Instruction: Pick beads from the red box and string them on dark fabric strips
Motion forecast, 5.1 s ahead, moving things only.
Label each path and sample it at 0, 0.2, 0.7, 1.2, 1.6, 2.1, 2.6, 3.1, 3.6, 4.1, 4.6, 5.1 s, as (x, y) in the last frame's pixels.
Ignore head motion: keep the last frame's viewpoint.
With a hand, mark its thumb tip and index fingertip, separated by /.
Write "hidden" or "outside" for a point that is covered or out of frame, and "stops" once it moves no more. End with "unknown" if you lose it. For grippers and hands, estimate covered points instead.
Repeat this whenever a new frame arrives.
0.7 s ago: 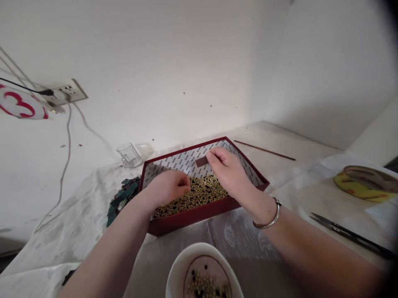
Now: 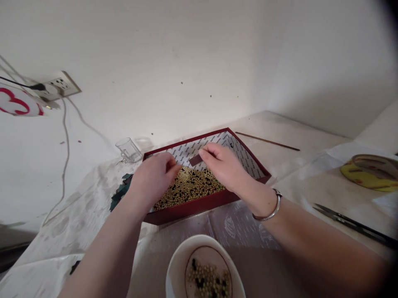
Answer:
dark brown strip: (196, 160) (195, 162) (193, 166) (191, 166) (192, 166) (186, 167) (184, 168) (183, 170) (183, 170) (186, 171) (198, 155) (198, 155)
left hand: (181, 166)/(175, 172) (188, 163)/(178, 175) (187, 176)/(190, 168) (183, 173)/(186, 164) (183, 176)/(190, 165) (185, 170)/(182, 157) (187, 172)/(185, 170) (187, 173)/(184, 172) (187, 172)/(184, 172) (178, 168)/(181, 169) (210, 260)/(209, 259) (183, 196)/(186, 195)
right hand: (200, 151)/(207, 162) (198, 153)/(206, 164) (192, 158)/(198, 172) (192, 157)/(200, 173) (194, 157)/(201, 173) (192, 160)/(200, 174) (190, 162)/(200, 175) (190, 164)/(199, 177) (189, 164)/(198, 177) (190, 162)/(200, 176) (204, 147)/(212, 160) (203, 148)/(208, 159)

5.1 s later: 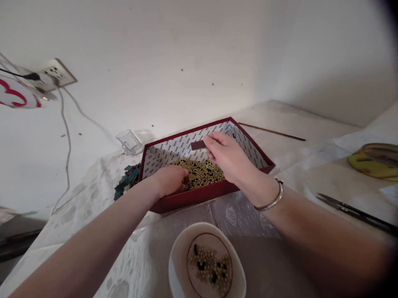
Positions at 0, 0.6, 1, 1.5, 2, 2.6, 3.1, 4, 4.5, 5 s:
dark brown strip: (198, 145) (195, 148) (192, 155) stops
left hand: (184, 187)/(187, 185) (172, 149)/(173, 146) (186, 161)/(189, 153) (185, 161)/(187, 155) (182, 161)/(183, 161) (181, 161)/(183, 160) (182, 161)/(183, 161) stops
right hand: (203, 138)/(208, 149) (200, 140)/(206, 152) (193, 147)/(201, 159) (191, 148)/(199, 160) (191, 150)/(199, 161) stops

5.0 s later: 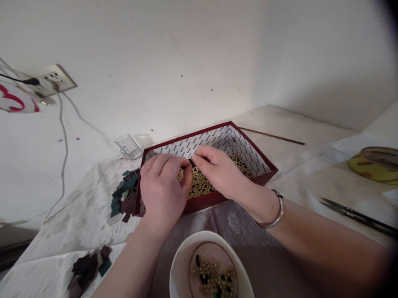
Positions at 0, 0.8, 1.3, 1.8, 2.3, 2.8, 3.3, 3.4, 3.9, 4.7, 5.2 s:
left hand: (186, 166)/(187, 165) (182, 166)/(184, 165) (186, 166)/(186, 166) (187, 167)/(188, 165) (188, 169)/(189, 169) (186, 167)/(186, 167) (187, 167)/(188, 164) (186, 167)/(187, 164) (183, 166)/(184, 167) (180, 183)/(180, 187) (181, 200)/(183, 196)

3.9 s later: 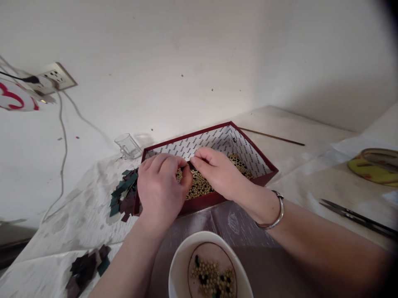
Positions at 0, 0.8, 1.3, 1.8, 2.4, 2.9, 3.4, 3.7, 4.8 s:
left hand: (183, 166)/(184, 167) (180, 183)/(180, 186) (181, 200)/(182, 195) (180, 183)/(174, 190) (186, 172)/(190, 163) (185, 174)/(187, 164) (185, 174)/(188, 164) (184, 171)/(181, 170) (181, 173)/(182, 173)

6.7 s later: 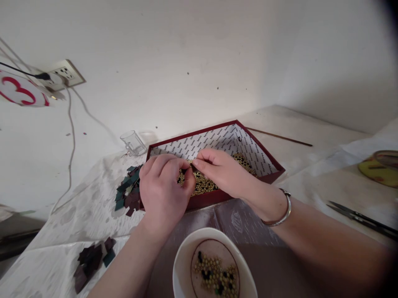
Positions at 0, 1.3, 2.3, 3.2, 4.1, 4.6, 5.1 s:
left hand: (186, 169)/(187, 169) (187, 170)/(189, 167) (188, 170)/(189, 170) (204, 248)/(211, 263) (179, 198)/(182, 198) (174, 193)/(178, 193) (187, 163)/(190, 154)
right hand: (193, 161)/(204, 172) (194, 161)/(204, 171) (194, 161)/(205, 171) (195, 158)/(205, 169) (197, 154)/(207, 166) stops

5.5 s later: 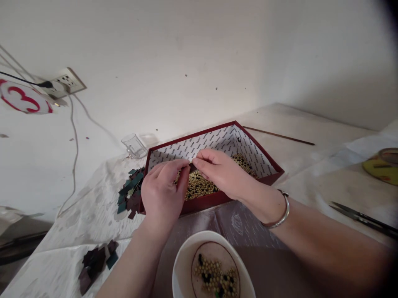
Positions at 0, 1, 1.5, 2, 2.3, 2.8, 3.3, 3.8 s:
left hand: (186, 170)/(188, 163) (186, 173)/(187, 170) (186, 173)/(187, 170) (185, 172)/(183, 173) (186, 174)/(187, 172) stops

